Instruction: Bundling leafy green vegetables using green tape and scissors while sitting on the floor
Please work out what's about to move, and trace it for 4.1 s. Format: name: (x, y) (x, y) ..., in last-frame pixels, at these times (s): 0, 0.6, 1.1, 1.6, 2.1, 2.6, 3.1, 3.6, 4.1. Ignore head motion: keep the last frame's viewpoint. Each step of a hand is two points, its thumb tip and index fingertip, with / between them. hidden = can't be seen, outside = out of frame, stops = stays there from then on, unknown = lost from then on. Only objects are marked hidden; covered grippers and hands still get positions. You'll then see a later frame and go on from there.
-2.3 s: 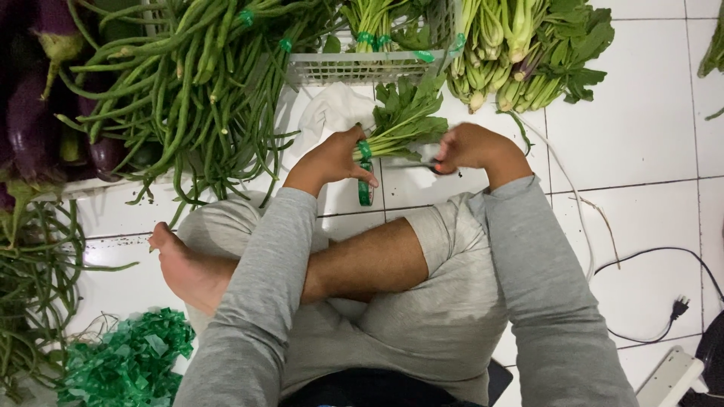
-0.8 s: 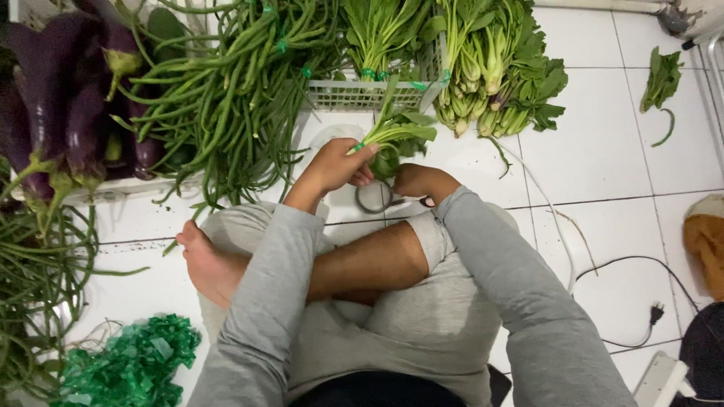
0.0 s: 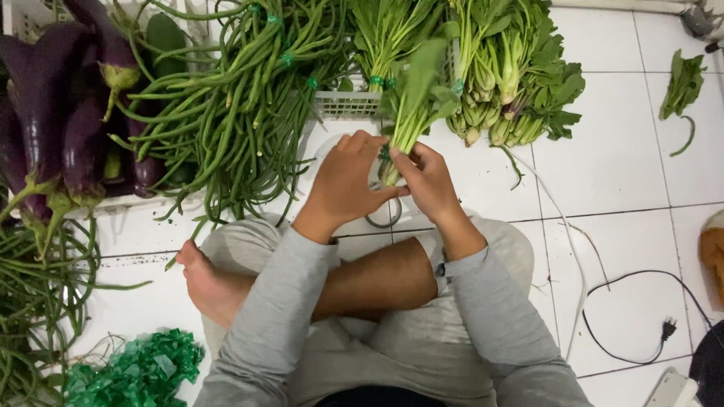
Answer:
small bunch of leafy greens: (409, 113) outside (385, 47) stops
long-stemmed bunch of leafy greens: (509, 62) (509, 62) (509, 62) (509, 62) (509, 62) (517, 54) (538, 39) (519, 53) (540, 40)
left hand: (402, 194)/(386, 143) (379, 168)/(367, 147) (380, 170)/(370, 152) (397, 163)/(389, 148) (394, 161)/(387, 159) (398, 166)/(391, 163) stops
right hand: (399, 152)/(398, 157) outside (418, 57)/(424, 51) (543, 90)/(537, 93) (514, 73)/(514, 89) (507, 72)/(498, 81) (543, 42)/(531, 48) (509, 77)/(498, 74) (524, 66)/(543, 42)

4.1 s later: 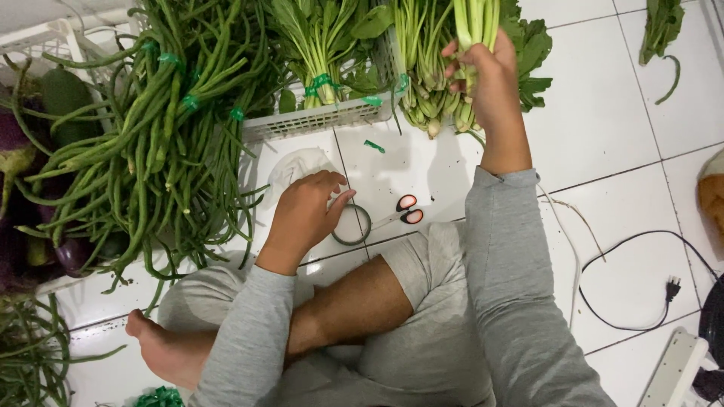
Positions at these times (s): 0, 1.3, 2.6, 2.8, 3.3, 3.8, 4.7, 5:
long-stemmed bunch of leafy greens: (477, 20) (431, 53) (430, 73) stops
single curved leafy stalk: hidden hidden (463, 62) (463, 62) (463, 62) (473, 55) (493, 107) (505, 110)
left hand: (352, 193)/(342, 189) (352, 199)/(345, 191) (360, 205)/(350, 200) stops
right hand: (465, 55)/(485, 19) (426, 80)/(436, 85) (461, 90)/(467, 86) (487, 73)/(486, 69) (465, 92)/(479, 83) (476, 76)/(478, 75) (475, 89)/(515, 84) (405, 102)/(430, 105)

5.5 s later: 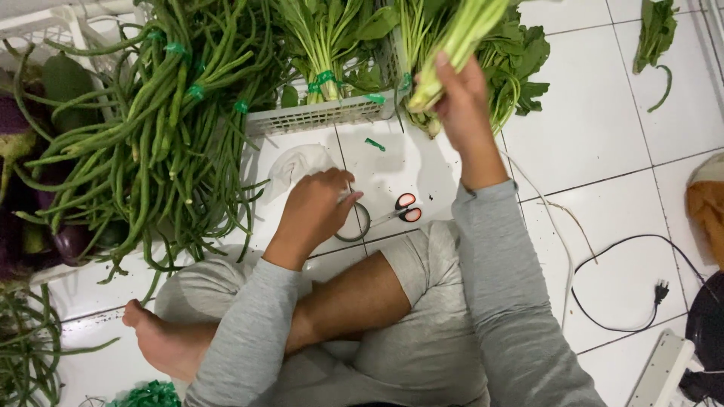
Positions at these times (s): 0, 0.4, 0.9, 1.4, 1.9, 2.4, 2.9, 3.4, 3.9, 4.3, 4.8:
long-stemmed bunch of leafy greens: (466, 34) (332, 73) (293, 91) (290, 87) (294, 94) (308, 108) (294, 108) (290, 108) (291, 106) (294, 104) (298, 102)
green tape roll: (352, 222) (352, 222) (352, 222) (352, 222) (352, 222) (352, 222) (343, 193) (348, 152) (339, 155) (332, 172) (335, 178)
left hand: (359, 195)/(351, 184) (312, 141)/(320, 131) (318, 156)/(309, 147) (315, 152)/(306, 146) (310, 154)/(302, 152) (328, 145)/(325, 150) (313, 144)/(315, 156) (318, 148)/(312, 150) (326, 145)/(315, 141) (326, 155)/(312, 148) (329, 159)/(314, 150)
right hand: (440, 58)/(433, 49) (320, 140)/(320, 131) (441, 204)/(449, 135) (380, 215)/(393, 191) (355, 174)/(380, 176) (359, 201)/(370, 195) (355, 192)/(363, 181) (360, 158)/(375, 140) (352, 170)/(359, 143) (353, 167)/(340, 153) (351, 167)/(350, 164)

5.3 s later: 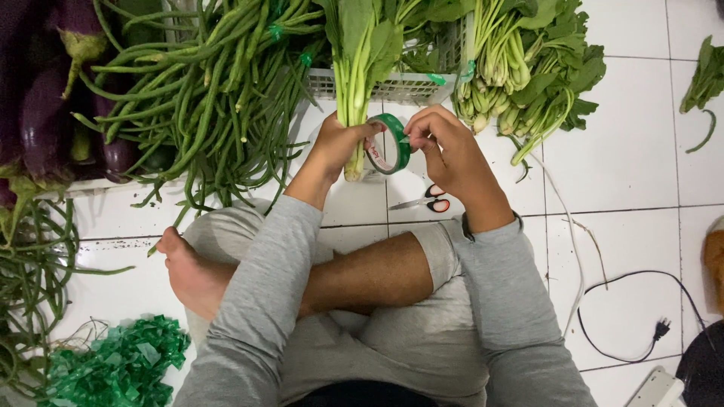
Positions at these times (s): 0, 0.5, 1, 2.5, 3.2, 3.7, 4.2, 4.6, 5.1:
long-stemmed bunch of leafy greens: (355, 66) (364, 63) (392, 67) (361, 63) (372, 63) (403, 66) (418, 67) stops
green tape roll: (386, 144) (408, 159) (401, 164) (399, 157) (416, 152) (408, 155) (405, 162) (404, 167) (400, 152)
left hand: (383, 129)/(371, 123) (384, 139)/(370, 116) (390, 143)/(382, 123) (378, 126)/(366, 109) (373, 133)/(361, 114) (381, 138)/(374, 109) (381, 138)/(387, 101) (379, 136)/(386, 97) (377, 124)/(391, 101)
right hand: (411, 132)/(412, 142) (413, 133)/(409, 135) (398, 129)/(397, 133) (388, 138)/(383, 133) (403, 135)/(401, 141) (390, 132)/(397, 144) (383, 129)/(393, 147) (381, 125)/(392, 146) (388, 124)/(397, 131)

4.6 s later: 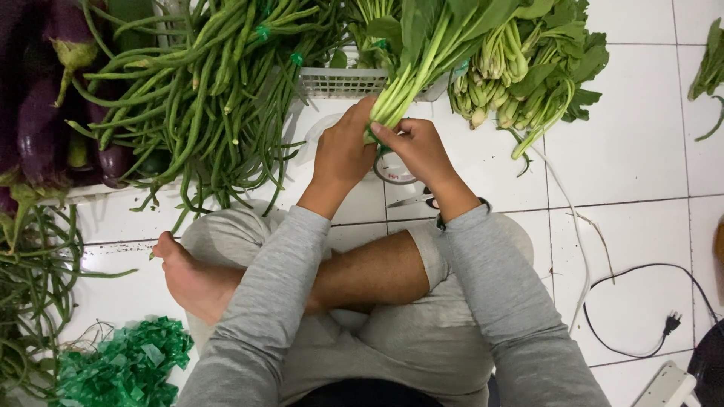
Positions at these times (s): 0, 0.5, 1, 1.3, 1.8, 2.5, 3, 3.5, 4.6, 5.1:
long-stemmed bunch of leafy greens: (416, 66) (410, 64) (374, 50) (379, 50) (391, 49) (409, 61) (381, 48) (415, 71) (472, 68) (478, 71)
green tape roll: (395, 165) (391, 149) (386, 144) (390, 139) (384, 137) (396, 135) (390, 141) (399, 140) (375, 98) (394, 88)
left hand: (373, 134)/(377, 94) (368, 122)/(381, 98) (348, 99)/(354, 82) (353, 99)/(352, 76) (354, 103)/(358, 95) (360, 112)/(377, 113) (348, 102)/(343, 93) (369, 117)/(380, 122) (392, 137)/(395, 129) (404, 143)/(397, 142)
right hand: (373, 123)/(385, 143) (381, 121)/(391, 128) (389, 134)/(386, 133) (387, 135)/(386, 137) (385, 135)/(383, 144) (390, 129)/(385, 136) (392, 133)/(383, 142) (387, 135)/(384, 143) (392, 104)/(398, 103) (400, 90)/(416, 97)

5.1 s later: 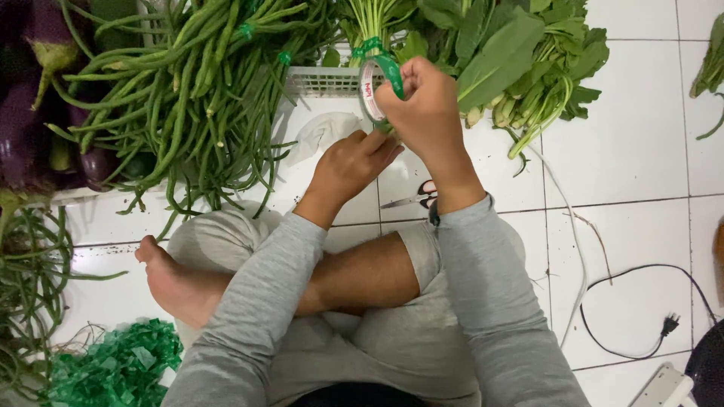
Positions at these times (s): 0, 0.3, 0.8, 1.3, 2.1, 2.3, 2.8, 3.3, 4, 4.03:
long-stemmed bunch of leafy greens: (469, 70) (473, 65) (450, 67) (427, 63) (394, 52) (391, 61) (385, 58) (390, 58) (414, 76) (413, 75)
green tape roll: (381, 89) (392, 91) (393, 110) (405, 129) (398, 136) (397, 138) (395, 141) (388, 149) (376, 158) (369, 159)
left hand: (395, 144)/(387, 143) (384, 150)/(391, 135) (376, 142)/(363, 121) (368, 133)/(366, 134) (368, 105)/(374, 115) (372, 126)/(382, 122) (374, 109)/(369, 131) (373, 116)/(354, 110) (371, 149)/(355, 121) (370, 149)/(355, 121)
right hand: (388, 91)/(404, 98) (397, 96)/(412, 105) (406, 127)/(410, 114) (423, 149)/(425, 120) (411, 163)/(409, 137) (414, 162)/(410, 140) (403, 158)/(411, 148) (398, 163)/(401, 169) (407, 161)/(397, 149) (407, 160)/(397, 148)

